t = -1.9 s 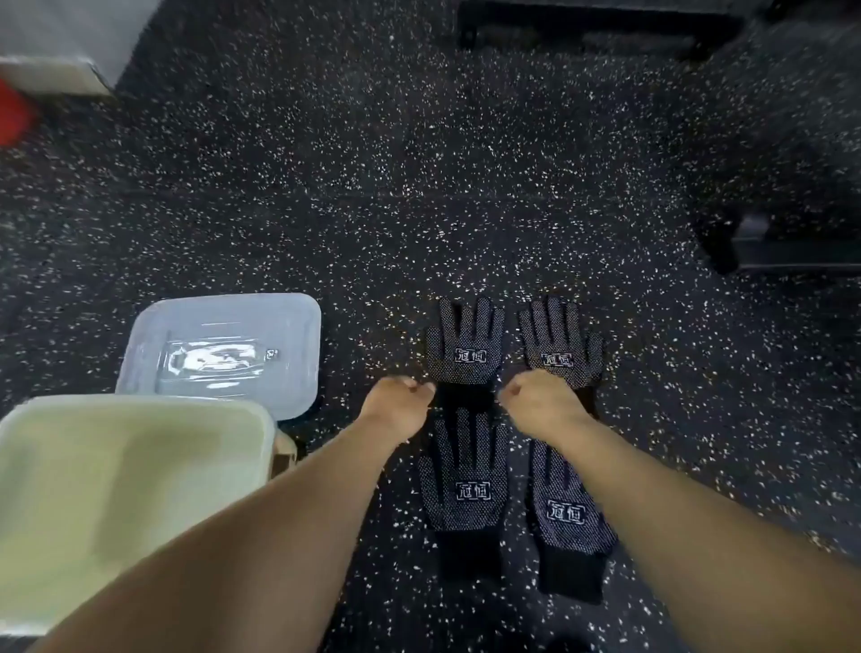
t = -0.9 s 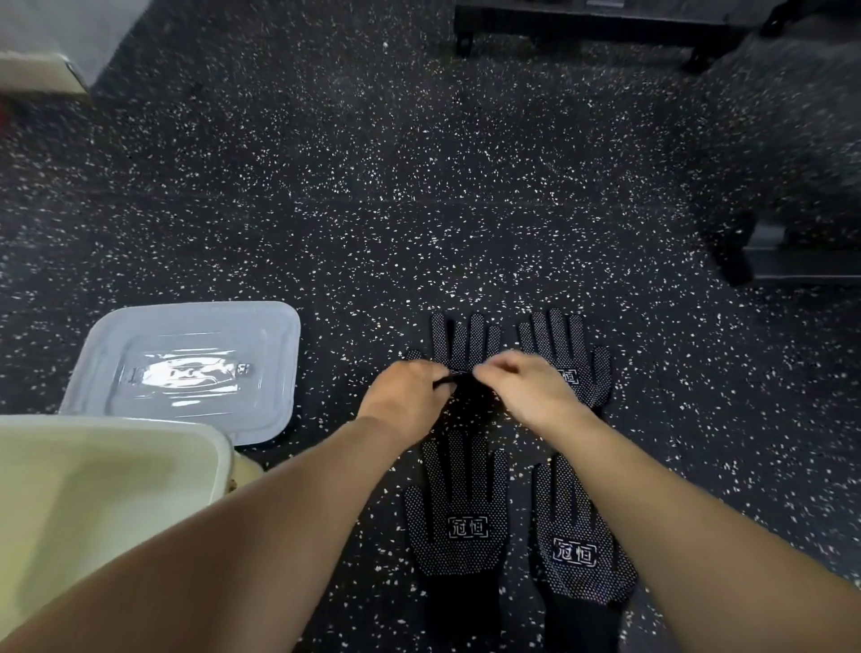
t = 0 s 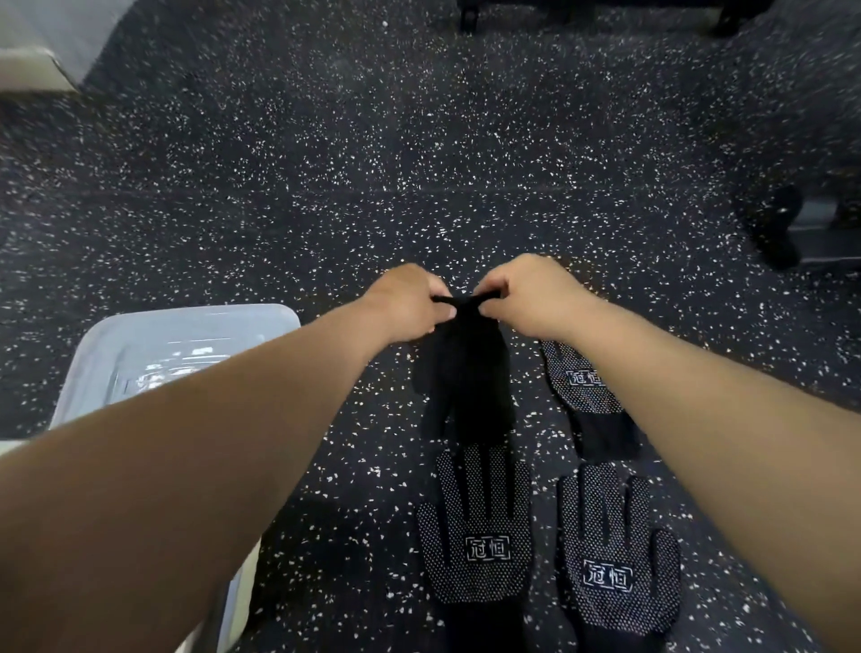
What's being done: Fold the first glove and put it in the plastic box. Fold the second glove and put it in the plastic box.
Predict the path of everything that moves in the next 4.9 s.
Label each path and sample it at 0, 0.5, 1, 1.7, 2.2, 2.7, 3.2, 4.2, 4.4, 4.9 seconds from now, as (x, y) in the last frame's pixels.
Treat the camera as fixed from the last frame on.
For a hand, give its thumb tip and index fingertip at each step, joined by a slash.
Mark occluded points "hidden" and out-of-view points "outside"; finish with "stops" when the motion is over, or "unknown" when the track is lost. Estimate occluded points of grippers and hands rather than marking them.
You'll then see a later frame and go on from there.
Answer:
black dotted glove: (467, 361) (469, 377) (473, 380) (287, 353) outside (49, 550) (77, 507) (75, 546) stops
left hand: (457, 309)/(457, 309) (457, 409)/(465, 391) (453, 358)/(452, 350) (261, 320)/(289, 312) outside (33, 520)/(55, 483) (76, 560)/(116, 483) (239, 490)/(223, 501) (461, 625)/(441, 614) (476, 631)/(476, 616)
right hand: (481, 306)/(467, 299) (493, 402)/(470, 392) (480, 350)/(471, 342) (332, 344)/(325, 346) outside (85, 509)/(91, 497) (89, 563)/(101, 508) (435, 504)/(433, 508) (505, 606)/(504, 612) (488, 632)/(498, 617)

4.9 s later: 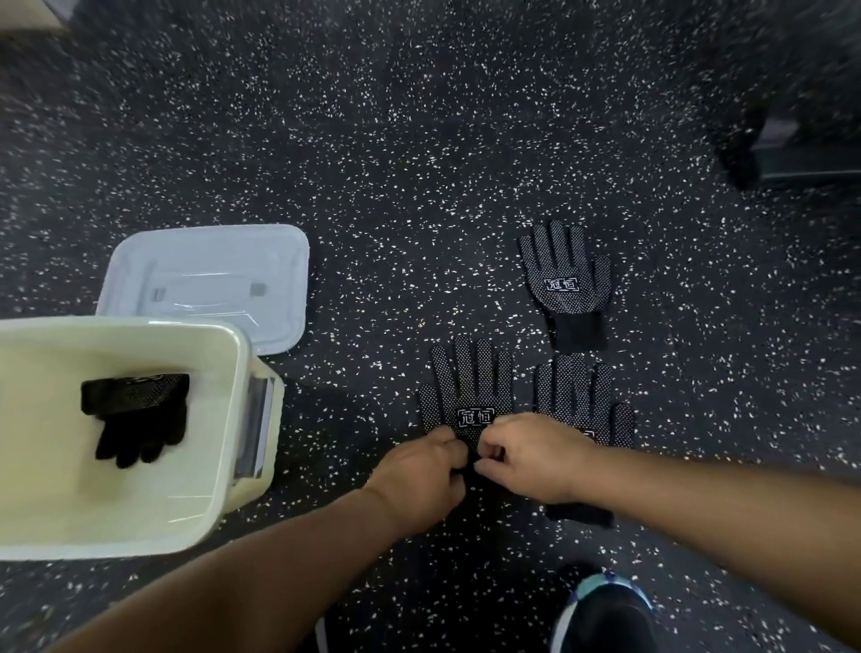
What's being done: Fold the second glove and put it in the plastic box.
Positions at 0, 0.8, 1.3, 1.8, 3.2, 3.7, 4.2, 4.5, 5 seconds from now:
black dotted glove: (471, 417) (467, 483) (469, 439) (469, 449) (464, 405) (267, 276) (93, 429) (131, 438) (147, 406)
left hand: (464, 472)/(464, 466) (455, 441)/(463, 434) (447, 384)/(450, 376) (469, 491)/(460, 475) (442, 397)/(447, 380) (204, 245)/(226, 225) (20, 417)/(50, 400) (60, 409)/(85, 407) (82, 396)/(96, 371)
right hand: (473, 466)/(482, 462) (478, 447)/(472, 454) (473, 379)/(457, 374) (474, 499)/(460, 472) (486, 398)/(474, 376) (289, 276)/(274, 263) (113, 401)/(93, 396) (141, 411)/(127, 410) (147, 366)/(142, 377)

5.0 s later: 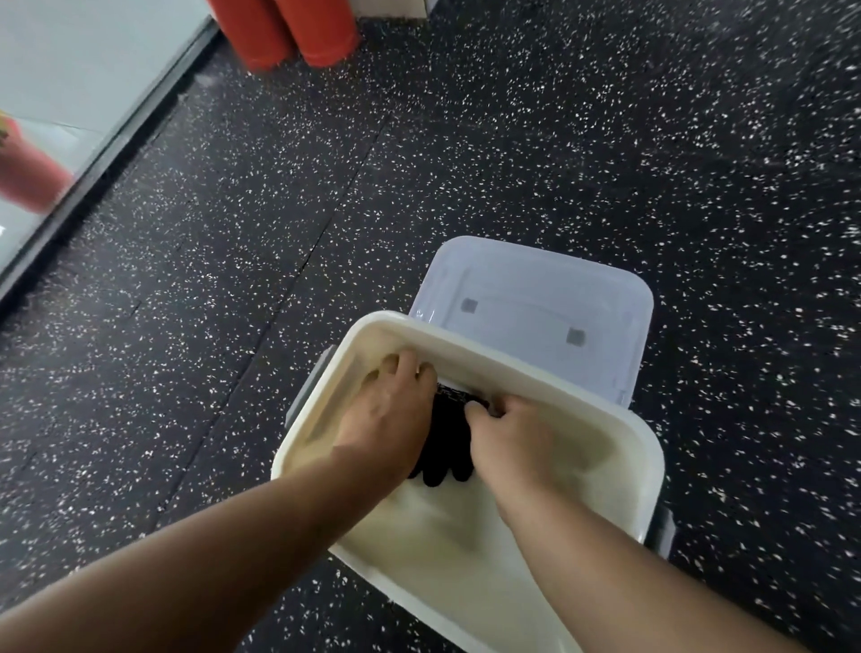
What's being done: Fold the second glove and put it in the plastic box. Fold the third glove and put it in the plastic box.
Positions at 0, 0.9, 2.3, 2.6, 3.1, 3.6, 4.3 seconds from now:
black dotted glove: (448, 434) (429, 413) (421, 420) stops
left hand: (409, 407)/(421, 383) (412, 439)/(424, 408) outside outside outside outside outside
right hand: (476, 402)/(470, 413) (443, 459)/(447, 424) outside outside outside outside outside

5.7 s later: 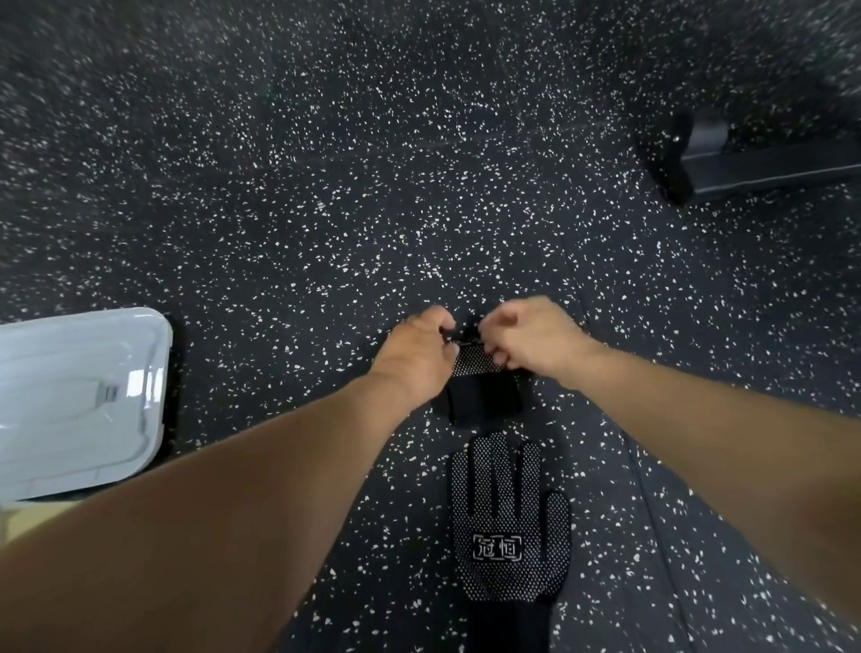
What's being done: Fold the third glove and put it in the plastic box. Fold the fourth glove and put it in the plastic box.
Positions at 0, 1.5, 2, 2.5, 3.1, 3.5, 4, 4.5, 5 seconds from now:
black dotted glove: (480, 377) outside outside outside (50, 541) (65, 530) outside outside outside
left hand: (456, 344)/(456, 328) outside outside outside/(11, 549) outside/(29, 557) (2, 582)/(54, 519) outside (88, 531)/outside (480, 643)/(476, 633)
right hand: (487, 332)/(480, 328) outside outside outside/(4, 568) outside/(40, 561) (16, 621)/(61, 534) outside (145, 436)/(196, 436) (470, 553)/(472, 564)

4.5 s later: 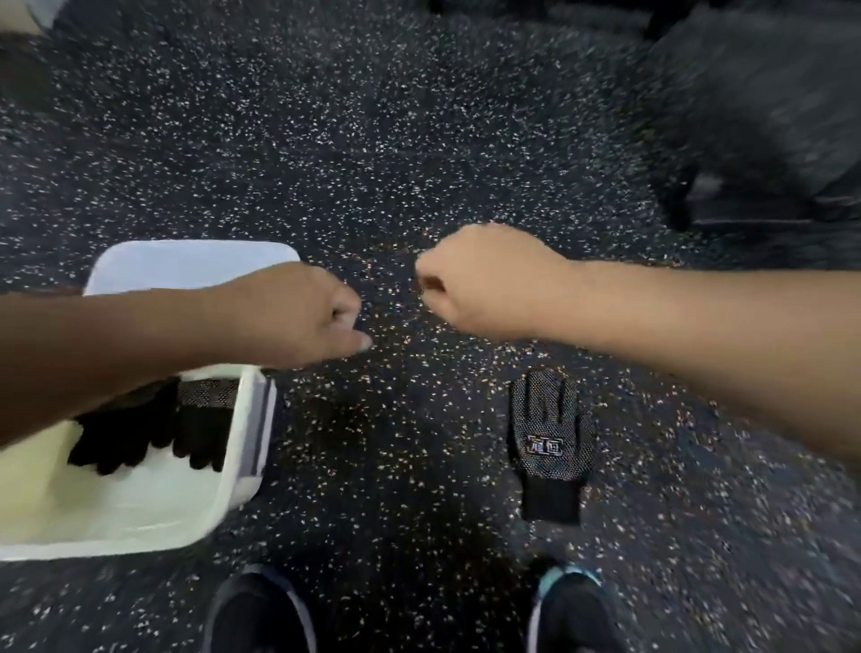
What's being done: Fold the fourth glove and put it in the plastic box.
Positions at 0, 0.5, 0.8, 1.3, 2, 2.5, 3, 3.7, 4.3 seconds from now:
black dotted glove: (549, 446) (549, 446) (551, 444) (549, 441) (558, 413) (589, 473) (522, 440) (513, 457) (516, 464)
left hand: (371, 337)/(325, 342) (546, 484)/(542, 481) (552, 513)/(551, 468) (541, 498)/(549, 467) (565, 434)/(566, 410) (585, 418)/(583, 427) (519, 393)/(520, 389) (500, 454)/(507, 455) (506, 427)/(510, 429)
right hand: (424, 281)/(434, 292) (547, 421)/(544, 433) (561, 453)/(570, 471) (563, 448)/(554, 460) (578, 417)/(558, 414) (607, 424)/(595, 426) (557, 392)/(536, 387) (534, 483)/(515, 471) (527, 438)/(513, 436)

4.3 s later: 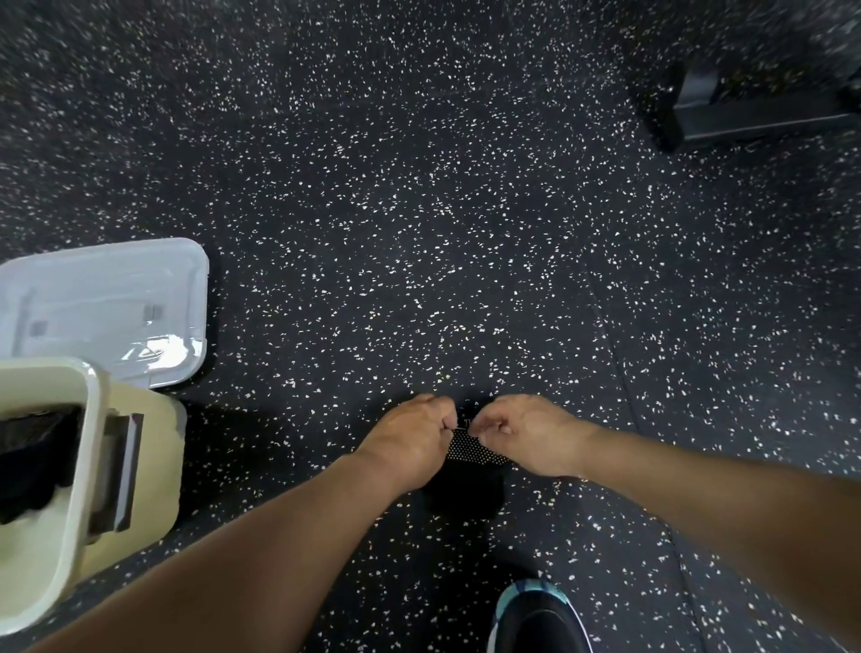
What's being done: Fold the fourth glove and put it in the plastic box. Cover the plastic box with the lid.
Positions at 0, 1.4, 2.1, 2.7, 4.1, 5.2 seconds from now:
black dotted glove: (470, 464) (51, 282) outside (45, 463) (107, 447) (107, 447)
translucent plastic lid: (97, 315) (97, 315) (97, 315) (97, 315) (77, 316) outside
left hand: (451, 425)/(458, 425) (6, 245)/(37, 220) outside (22, 411)/(42, 398) outside outside
right hand: (477, 435)/(464, 432) (153, 270)/(103, 257) outside (71, 460)/(79, 442) (164, 308)/(184, 322) (91, 205)/(89, 237)

